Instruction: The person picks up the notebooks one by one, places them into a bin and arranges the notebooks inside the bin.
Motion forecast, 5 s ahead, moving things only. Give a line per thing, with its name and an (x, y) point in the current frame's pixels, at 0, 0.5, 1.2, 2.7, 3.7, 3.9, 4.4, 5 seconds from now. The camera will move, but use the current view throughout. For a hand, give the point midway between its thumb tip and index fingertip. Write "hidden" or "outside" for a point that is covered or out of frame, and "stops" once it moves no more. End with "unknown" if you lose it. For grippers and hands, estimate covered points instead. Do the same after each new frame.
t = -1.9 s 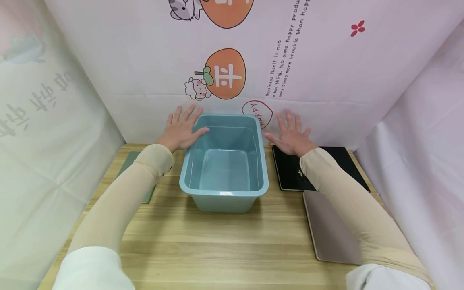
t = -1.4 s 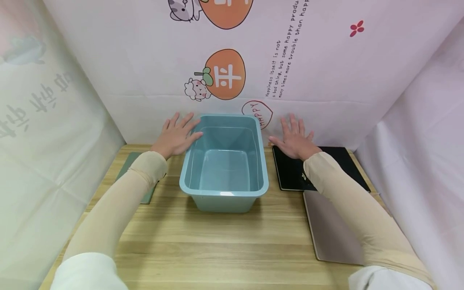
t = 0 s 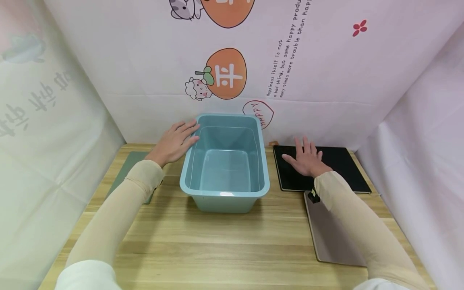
right hand: (294, 146) (298, 153) (303, 164) (307, 169) (311, 163) (312, 163) (315, 159) (317, 156)

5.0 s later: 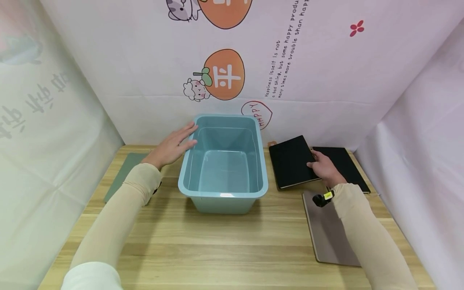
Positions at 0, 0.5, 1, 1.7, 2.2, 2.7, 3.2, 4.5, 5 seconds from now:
black notebook: (293, 162) (294, 160) (298, 156) (302, 150) (303, 144) (296, 136) (286, 134) (262, 134) (250, 132)
right hand: (316, 156) (317, 155) (323, 152) (326, 145) (328, 140) (322, 133) (311, 131) (287, 133) (275, 129)

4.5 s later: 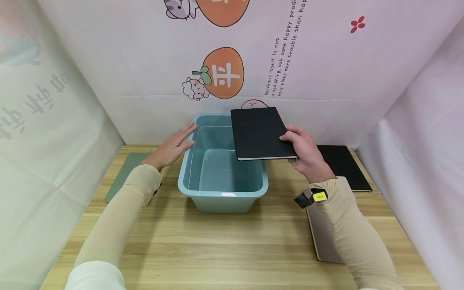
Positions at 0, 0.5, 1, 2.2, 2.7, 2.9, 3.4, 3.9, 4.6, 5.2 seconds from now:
black notebook: (261, 133) (249, 131) (237, 132) (224, 134) (221, 137) (221, 140) (219, 144) (217, 151) (226, 170) (226, 170)
right hand: (287, 132) (274, 128) (261, 127) (245, 128) (242, 132) (240, 133) (236, 138) (234, 143) (230, 142) (230, 137)

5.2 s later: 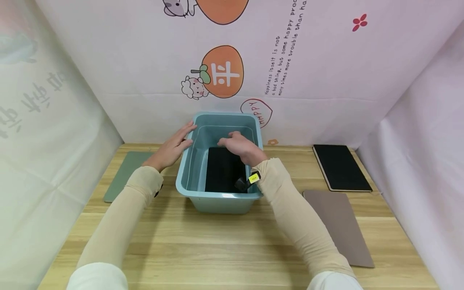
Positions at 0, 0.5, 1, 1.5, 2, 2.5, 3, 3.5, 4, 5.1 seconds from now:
right hand: (229, 137) (226, 133) (222, 128) (227, 120) (227, 124) (237, 124) (251, 123) (263, 126) unknown

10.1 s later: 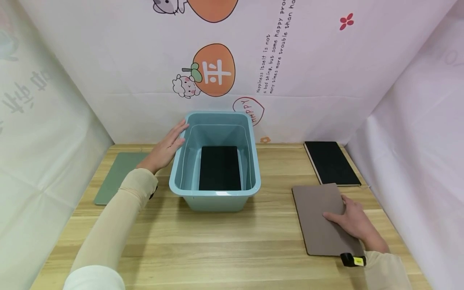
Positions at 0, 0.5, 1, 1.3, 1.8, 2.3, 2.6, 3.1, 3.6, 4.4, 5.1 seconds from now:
taupe brown notebook: (326, 219) (318, 216) (314, 213) (313, 211) (309, 206) (309, 199) (310, 194) (309, 190) (310, 186) (308, 177) (306, 168)
right hand: (338, 203) (331, 202) (331, 197) (330, 194) (329, 190) (330, 186) (331, 182) (332, 177) (334, 175) (331, 166) (331, 157)

